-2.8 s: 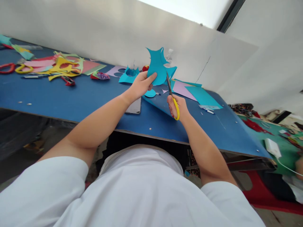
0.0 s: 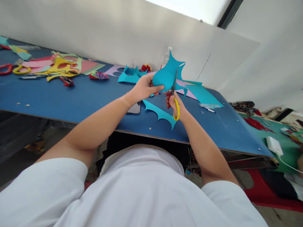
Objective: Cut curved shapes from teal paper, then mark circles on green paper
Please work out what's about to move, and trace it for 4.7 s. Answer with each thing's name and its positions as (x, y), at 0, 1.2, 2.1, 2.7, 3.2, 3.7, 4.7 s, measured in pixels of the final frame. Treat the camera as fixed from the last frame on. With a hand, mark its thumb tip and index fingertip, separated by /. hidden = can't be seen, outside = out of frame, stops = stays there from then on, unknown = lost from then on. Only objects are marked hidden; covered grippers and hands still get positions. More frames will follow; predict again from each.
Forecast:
left hand: (167, 90)/(158, 87) (168, 90)/(157, 94) (167, 90)/(156, 94) (166, 89)/(155, 93) (167, 89)/(155, 93) (166, 90)/(154, 93) (165, 85)/(154, 88)

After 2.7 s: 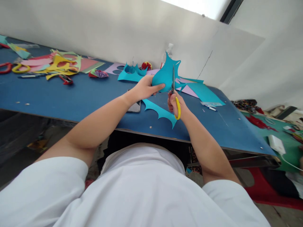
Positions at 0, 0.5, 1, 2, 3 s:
left hand: (167, 87)/(155, 91) (167, 87)/(155, 91) (167, 87)/(154, 91) (165, 83)/(154, 86) (165, 78)/(153, 85)

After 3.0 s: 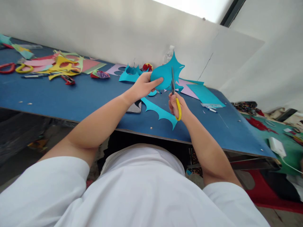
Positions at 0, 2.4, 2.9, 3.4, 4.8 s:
teal paper circle piece: (163, 76) (167, 82) stops
left hand: (166, 79)/(154, 86) (169, 86)/(153, 89) (170, 86)/(154, 89) (168, 84)/(154, 90) (167, 81)/(154, 87)

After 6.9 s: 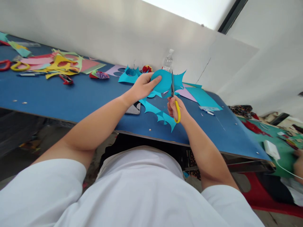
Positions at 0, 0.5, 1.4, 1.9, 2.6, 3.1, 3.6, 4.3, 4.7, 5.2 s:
left hand: (165, 76)/(154, 86) (165, 74)/(153, 85) (168, 86)/(153, 92) (166, 88)/(152, 93) (168, 85)/(153, 91) (167, 85)/(153, 91) (166, 84)/(153, 91) (166, 83)/(152, 91) (166, 82)/(152, 89) (166, 79)/(151, 88)

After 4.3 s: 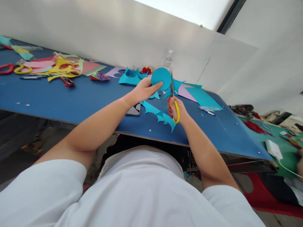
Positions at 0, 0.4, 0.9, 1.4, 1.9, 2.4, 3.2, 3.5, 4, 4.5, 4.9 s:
scissors with yellow and red handles: (173, 98) (173, 98) (173, 98) (173, 98) (174, 98) (172, 97) (165, 106) (169, 102) (181, 97) (173, 98) (161, 108)
teal paper circle piece: (161, 78) (161, 78) (161, 77) (161, 77) (160, 76) (158, 80) (149, 92) stops
teal paper offcut with round cutouts: hidden hidden (167, 92) (166, 93) (166, 94) (144, 101) (144, 101) (148, 97) (154, 75) (147, 95) (147, 99)
left hand: (166, 84)/(152, 91) (166, 83)/(152, 90) (165, 80)/(151, 89) (165, 79)/(151, 88) (162, 79)/(150, 87) (157, 83)/(151, 87) (149, 90)/(146, 89) (142, 100)/(138, 94) (145, 79)/(143, 77) (145, 90)/(148, 88) (147, 93)/(151, 92)
right hand: (170, 95)/(169, 104) (170, 95)/(168, 104) (168, 95)/(168, 104) (168, 95)/(168, 104) (168, 95)/(169, 104) (161, 96)/(169, 104) (158, 119)/(167, 109) (161, 110)/(169, 105) (166, 97)/(177, 96) (161, 105)/(170, 101) (157, 119)/(163, 109)

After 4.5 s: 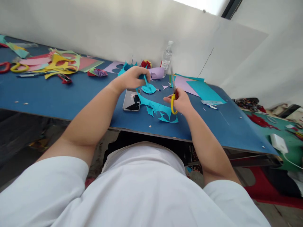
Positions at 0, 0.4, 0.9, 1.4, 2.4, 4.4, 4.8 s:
scissors with yellow and red handles: (173, 93) (161, 103) (161, 102) hidden (174, 92) (181, 103) (181, 103)
teal paper offcut with round cutouts: (146, 90) (146, 94) (146, 100) (151, 103) (155, 113) (133, 72) (139, 68)
scalloped teal paper strip: (159, 108) (159, 108) (159, 108) (159, 108) (166, 117) (138, 69) (146, 62)
left hand: (144, 84)/(147, 83) (146, 88)/(150, 87) (144, 94)/(150, 93) (152, 98)/(153, 94) (159, 118)/(160, 113) (131, 69)/(125, 68) (145, 73)/(141, 71)
right hand: (161, 100)/(170, 96) (157, 114)/(163, 105) (158, 113)/(163, 104) unknown

